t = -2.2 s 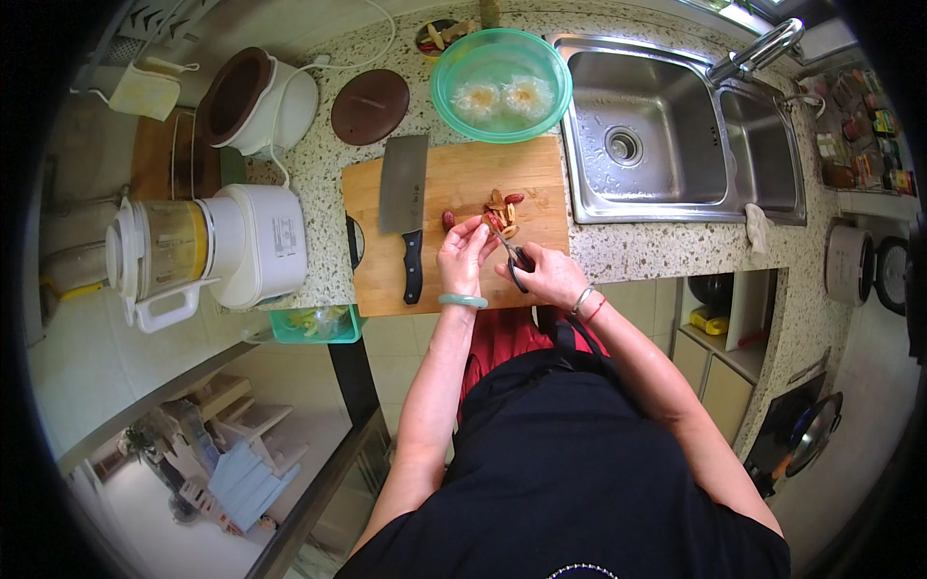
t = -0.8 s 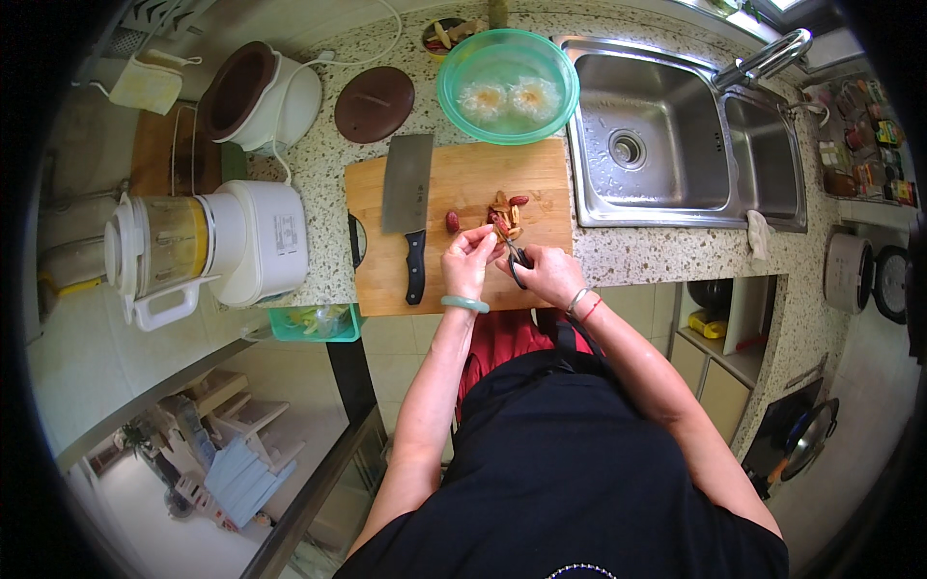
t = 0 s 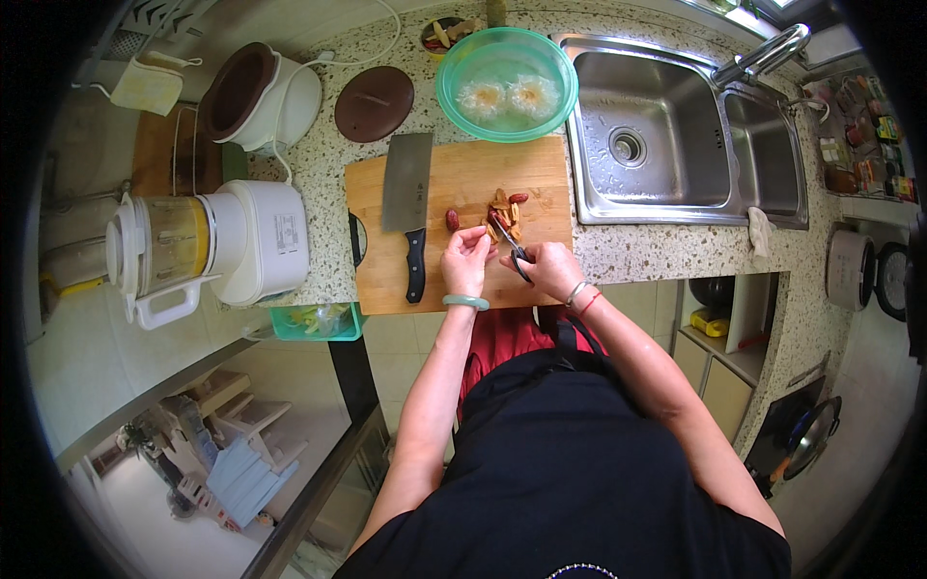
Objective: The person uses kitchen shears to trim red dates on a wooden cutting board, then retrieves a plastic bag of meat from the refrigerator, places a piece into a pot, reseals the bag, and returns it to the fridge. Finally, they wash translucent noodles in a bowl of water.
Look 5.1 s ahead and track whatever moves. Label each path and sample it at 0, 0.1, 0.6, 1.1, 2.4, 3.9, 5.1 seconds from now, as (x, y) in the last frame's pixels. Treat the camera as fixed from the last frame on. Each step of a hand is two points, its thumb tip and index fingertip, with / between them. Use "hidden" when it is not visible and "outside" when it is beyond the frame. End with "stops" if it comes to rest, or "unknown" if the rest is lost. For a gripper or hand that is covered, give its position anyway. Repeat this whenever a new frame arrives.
red date: (452, 219) (452, 219) (448, 221) (445, 222) (490, 221) (492, 224) (488, 229)
left hand: (484, 234)/(483, 228) (484, 236)/(484, 229) (459, 226)/(448, 216) (454, 222)/(442, 215) (485, 225)/(484, 216) (487, 227)/(485, 221) (485, 234)/(482, 226)

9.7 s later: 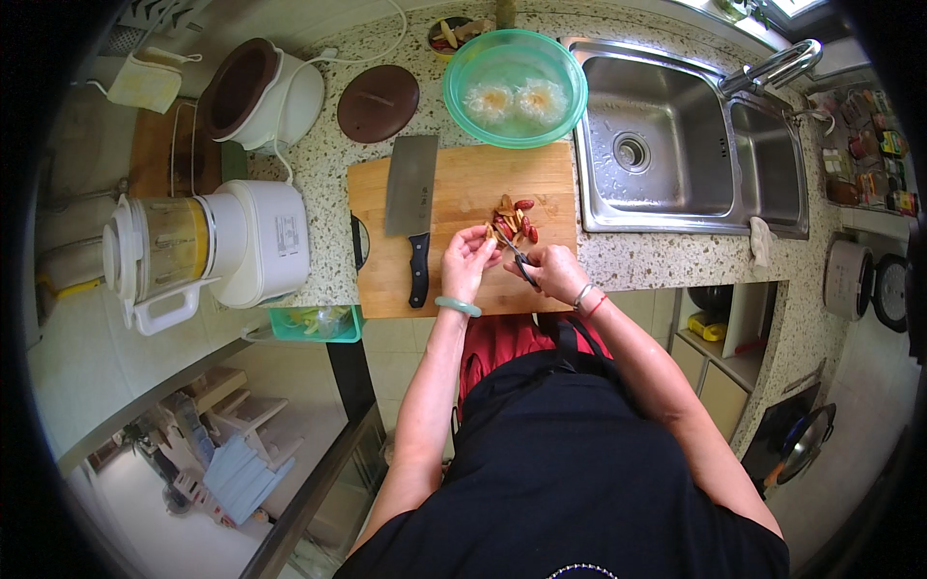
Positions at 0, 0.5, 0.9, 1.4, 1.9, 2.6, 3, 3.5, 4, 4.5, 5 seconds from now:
black-handled kitchen shears: (520, 261) (522, 259) (550, 214) (540, 175) stops
left hand: (490, 240)/(488, 227) (488, 236)/(498, 216) (496, 243)/(481, 213) (507, 247)/(479, 203) (506, 248)/(487, 207) (516, 254)/(487, 212) (515, 249)/(485, 206) (510, 247)/(490, 210) (505, 241)/(492, 213) stops
right hand: (507, 268)/(532, 280) (510, 274)/(536, 274) (553, 226)/(569, 204) (548, 190)/(558, 166) (548, 194)/(550, 166) (549, 194)/(548, 160) (532, 242)/(517, 191) (526, 237)/(507, 201) (520, 234)/(506, 208) (519, 231)/(505, 214) (515, 237)/(497, 211)

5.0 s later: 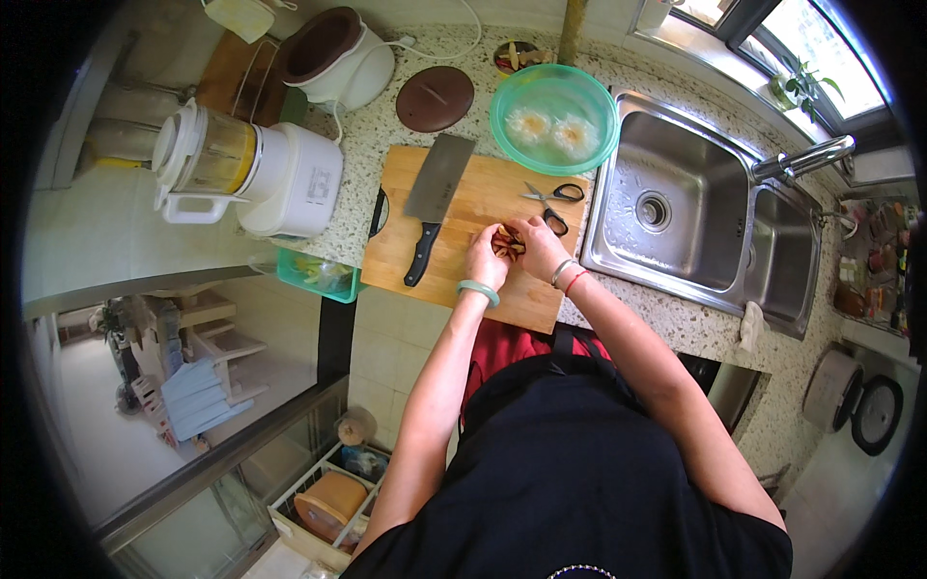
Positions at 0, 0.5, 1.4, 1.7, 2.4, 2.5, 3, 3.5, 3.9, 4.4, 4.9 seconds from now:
pile of cut red date pieces: (508, 243) (509, 241) (508, 245) (504, 255) (504, 248) (504, 244) (446, 188) (334, 81) (316, 54) stops
left hand: (509, 250)/(498, 227) (508, 253)/(503, 234) (496, 256)/(502, 239) (505, 283)/(497, 242) (500, 253)/(501, 242) (497, 247)/(503, 237) (424, 180)/(445, 174) (310, 78)/(329, 65) (293, 56)/(309, 43) (267, 58)/(296, 47) (310, 64)/(328, 54)
right hand: (517, 253)/(508, 225) (518, 251)/(512, 228) (512, 254)/(512, 232) (510, 258)/(508, 237) (508, 250)/(511, 245) (503, 242)/(505, 241) (442, 183)/(447, 183) (329, 67)/(336, 66) (319, 35)/(324, 36) (328, 17)/(334, 27) (371, 21)/(362, 29)

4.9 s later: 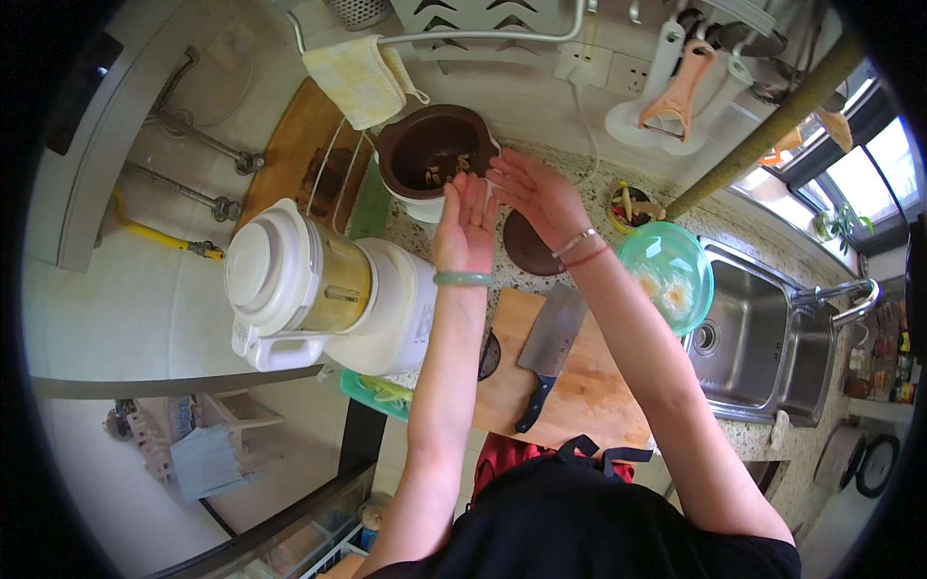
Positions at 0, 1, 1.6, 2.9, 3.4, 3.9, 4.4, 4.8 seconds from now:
black-handled kitchen shears: hidden (650, 355) (640, 372) (643, 387) (643, 387) hidden hidden hidden
left hand: (442, 185)/(458, 173) (616, 360)/(615, 356) (608, 366)/(606, 362) (441, 476)/(467, 434) (271, 514)/(263, 483) (195, 471)/(186, 446) (147, 412)/(141, 391) (144, 360)/(143, 341)
right hand: (528, 155)/(504, 154) (648, 370)/(654, 354) (643, 376)/(650, 372) (586, 422)/(526, 413) (302, 457)/(278, 449) (195, 404)/(186, 405) (146, 343)/(141, 346) (153, 316)/(150, 313)

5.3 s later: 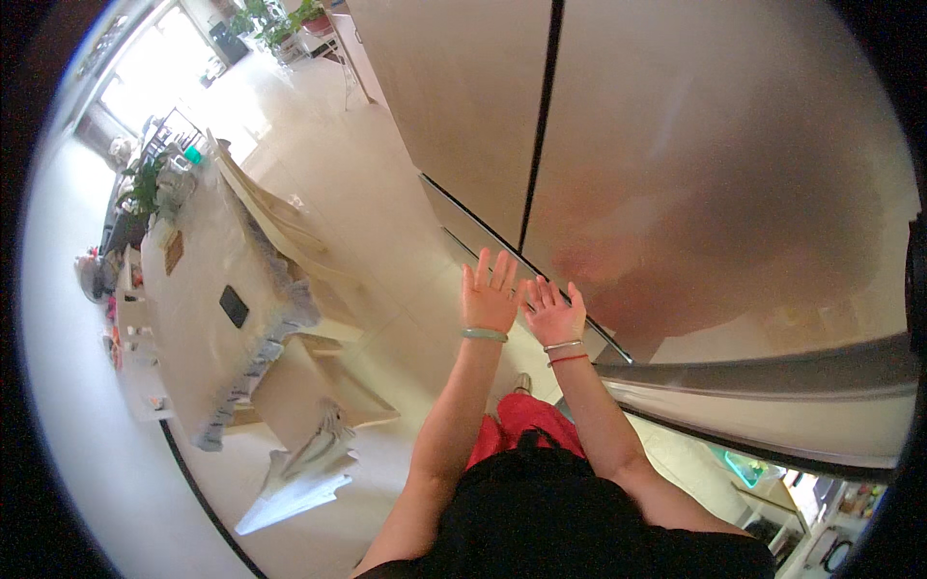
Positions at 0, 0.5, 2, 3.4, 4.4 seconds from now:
right-hand refrigerator door: (710, 188) (749, 198) (859, 473) hidden hidden
left hand: (465, 266)/(488, 250) (471, 238)/(495, 240) (600, 217)/(752, 254) unknown
right hand: (572, 283)/(550, 278) (557, 286)/(555, 280) outside/(671, 549) unknown

